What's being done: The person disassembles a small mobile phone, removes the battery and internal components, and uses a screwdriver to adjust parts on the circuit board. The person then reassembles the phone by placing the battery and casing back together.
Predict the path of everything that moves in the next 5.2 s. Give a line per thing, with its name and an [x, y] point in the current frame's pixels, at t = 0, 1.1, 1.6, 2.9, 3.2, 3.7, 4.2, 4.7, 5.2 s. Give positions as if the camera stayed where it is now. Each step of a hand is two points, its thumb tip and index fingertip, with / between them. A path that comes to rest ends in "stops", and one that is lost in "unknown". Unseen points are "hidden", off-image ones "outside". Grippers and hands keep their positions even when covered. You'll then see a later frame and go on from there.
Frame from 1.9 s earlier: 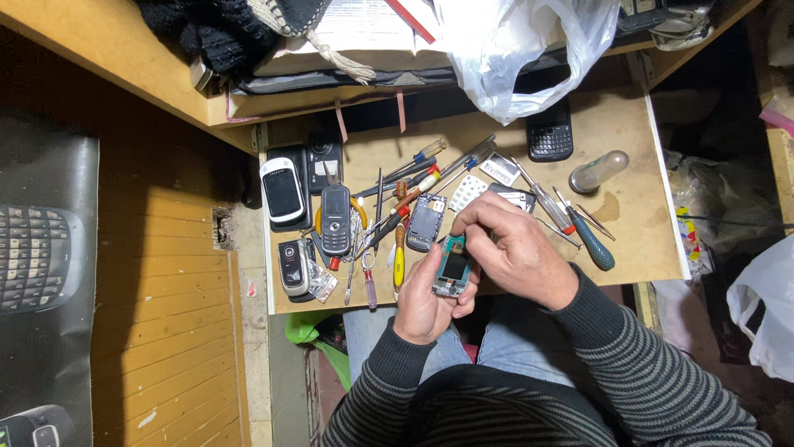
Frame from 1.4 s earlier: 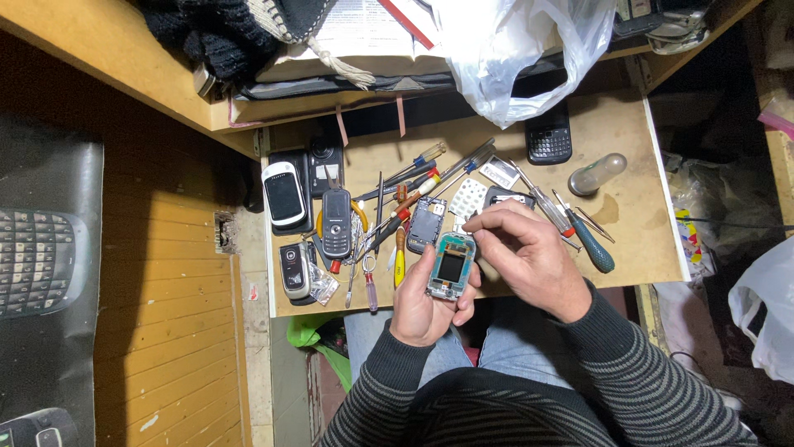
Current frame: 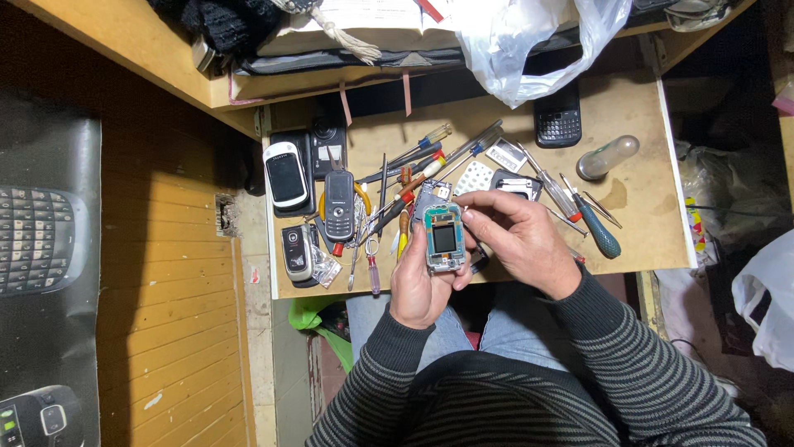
flip phone screen half with green circuit board: [444, 237] [443, 233] [454, 225] [470, 215] [474, 217] [456, 235] [442, 237] [440, 234] [442, 228]
left hand: [420, 226]/[455, 226] [419, 230]/[432, 218] [423, 227]/[450, 225] [462, 249]/[448, 202] [458, 245]/[451, 209] [431, 226]/[457, 216] [421, 227]/[464, 219] [420, 225]/[459, 217] [420, 223]/[452, 215]
right hand: [463, 218]/[454, 203] [475, 243]/[471, 229] [494, 217]/[480, 213] [500, 210]/[495, 182] [500, 202]/[493, 178] [479, 212]/[458, 195] [478, 231]/[472, 219] [559, 222]/[557, 212] [580, 220]/[579, 211]

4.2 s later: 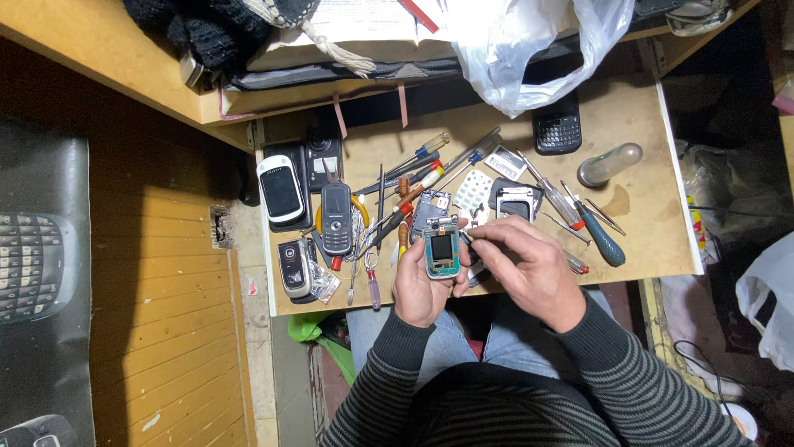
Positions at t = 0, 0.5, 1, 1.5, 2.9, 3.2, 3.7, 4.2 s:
thin metal tweezers: [603, 216] [603, 216] [603, 216] [610, 217] [481, 229] [471, 226] stops
left hand: [419, 239]/[463, 229] [418, 237]/[458, 227] [418, 235]/[451, 226] [419, 238]/[449, 220] [432, 241]/[457, 230] stops
right hand: [478, 244]/[472, 232] [560, 233]/[558, 223] [581, 230]/[581, 221] [604, 229]/[604, 221] [492, 237]/[483, 226] [480, 236]/[474, 224] stops

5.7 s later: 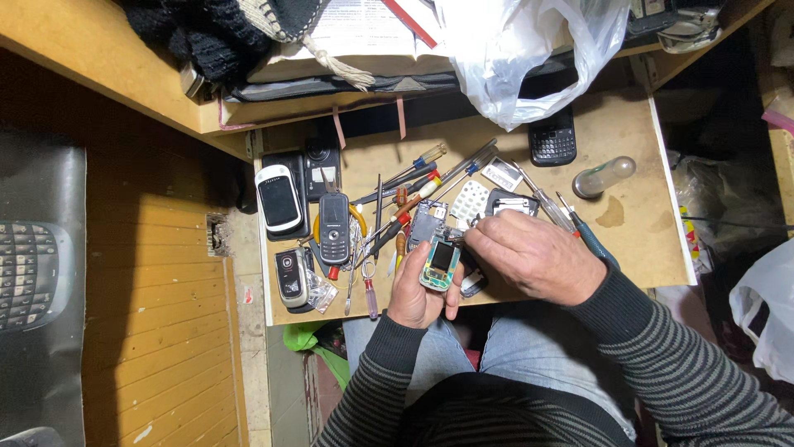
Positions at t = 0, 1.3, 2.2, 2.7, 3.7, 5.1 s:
flip phone screen half with green circuit board: [440, 260] [448, 255] [444, 251] [443, 253] [451, 253] [457, 257]
thin metal tweezers: [462, 237] [463, 234] [491, 219] [588, 219] [611, 215] [611, 215]
left hand: [427, 244]/[451, 261] [431, 246]/[456, 249] [426, 240]/[452, 227] [426, 241]/[455, 233] [432, 249]/[450, 221] [440, 253]/[456, 225]
right hand: [481, 245]/[465, 235] [477, 246]/[468, 237] [497, 226]/[490, 218] [589, 229]/[592, 216] [509, 247]/[506, 237] [468, 237]/[465, 230]

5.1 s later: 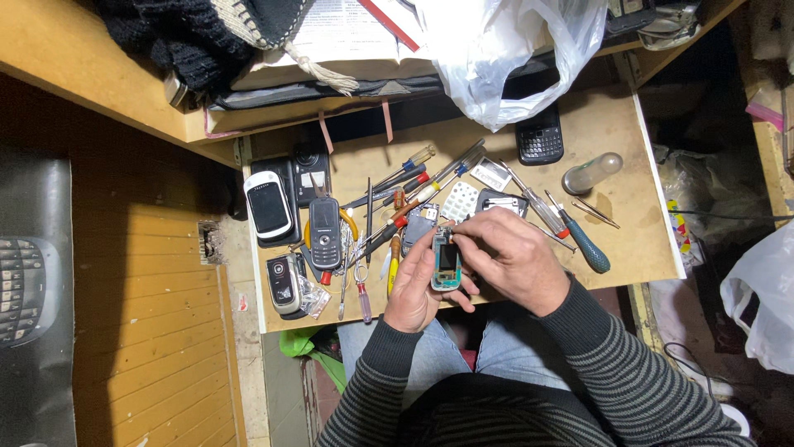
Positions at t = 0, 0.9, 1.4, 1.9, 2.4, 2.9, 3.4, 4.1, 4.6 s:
thin metal tweezers: [597, 212] [597, 212] [597, 212] [597, 212] [597, 212] [603, 212] [608, 211] [473, 243] [471, 244]
left hand: [430, 254]/[445, 225] [434, 256]/[450, 232] [426, 255]/[449, 239] [422, 254]/[448, 245] [420, 254]/[444, 239] [426, 259]/[442, 223] [431, 260]/[446, 226] [438, 258]/[449, 223] [442, 260]/[453, 225]
right hand: [456, 238]/[453, 231] [456, 242]/[458, 237] [459, 244]/[460, 242] [457, 241]/[452, 232] [460, 243]/[454, 232] [546, 229]/[543, 219] [610, 222]/[612, 216] [475, 251]/[468, 239] [475, 248]/[466, 234]

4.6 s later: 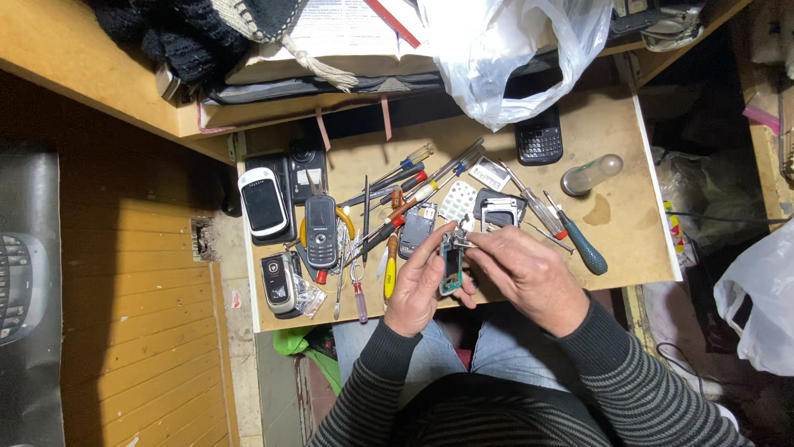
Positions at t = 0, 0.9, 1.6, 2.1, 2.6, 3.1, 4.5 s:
flip phone screen half with green circuit board: [452, 263] [449, 264] [450, 266] [450, 265] [451, 266] [451, 266] [426, 272]
left hand: [439, 261]/[450, 225] [435, 262]/[449, 227] [438, 264]/[449, 229] [436, 263]/[447, 227] [440, 264]/[451, 229] [438, 265]/[451, 229] [445, 259]/[444, 247]
right hand: [473, 249]/[464, 235] [467, 260]/[457, 246] [465, 259]/[456, 248] [466, 261]/[456, 252] [470, 259]/[460, 251] [467, 257]/[461, 250] [458, 262]/[450, 252]

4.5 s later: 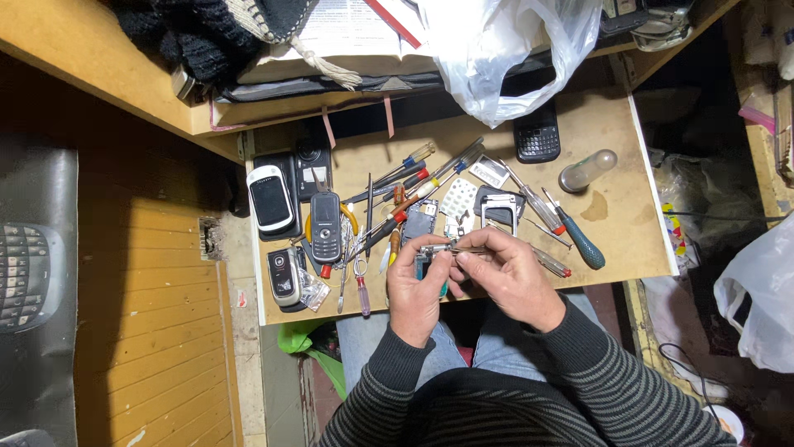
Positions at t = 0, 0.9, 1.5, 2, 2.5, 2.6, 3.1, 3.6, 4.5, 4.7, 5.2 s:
flip phone screen half with green circuit board: [429, 266] [448, 272] [453, 270] [453, 271] [452, 272] [452, 271] [450, 273] [448, 275] [450, 275] [450, 276] [456, 270]
thin metal tweezers: [469, 251] [479, 251] [481, 249] [470, 250] [461, 251] [460, 250] [459, 253] [455, 256] [497, 256] [492, 261] [456, 272]
left hand: [448, 253]/[447, 242] [436, 268]/[451, 227] [441, 265]/[444, 217] [443, 264]/[448, 217] [438, 262]/[447, 219] [436, 261]/[446, 217] [433, 262]/[447, 222] [433, 259]/[454, 226] [433, 269]/[466, 241] [437, 272]/[467, 244] [456, 274]/[475, 246]
right hand: [460, 256]/[453, 246] [467, 259]/[456, 252] [468, 258]/[460, 250] [464, 253]/[458, 248] [463, 262]/[456, 251] [464, 260]/[456, 251] [463, 263]/[458, 257] [460, 266]/[458, 259] [508, 259]/[501, 249] [499, 264]/[490, 254] [474, 285]/[454, 269]

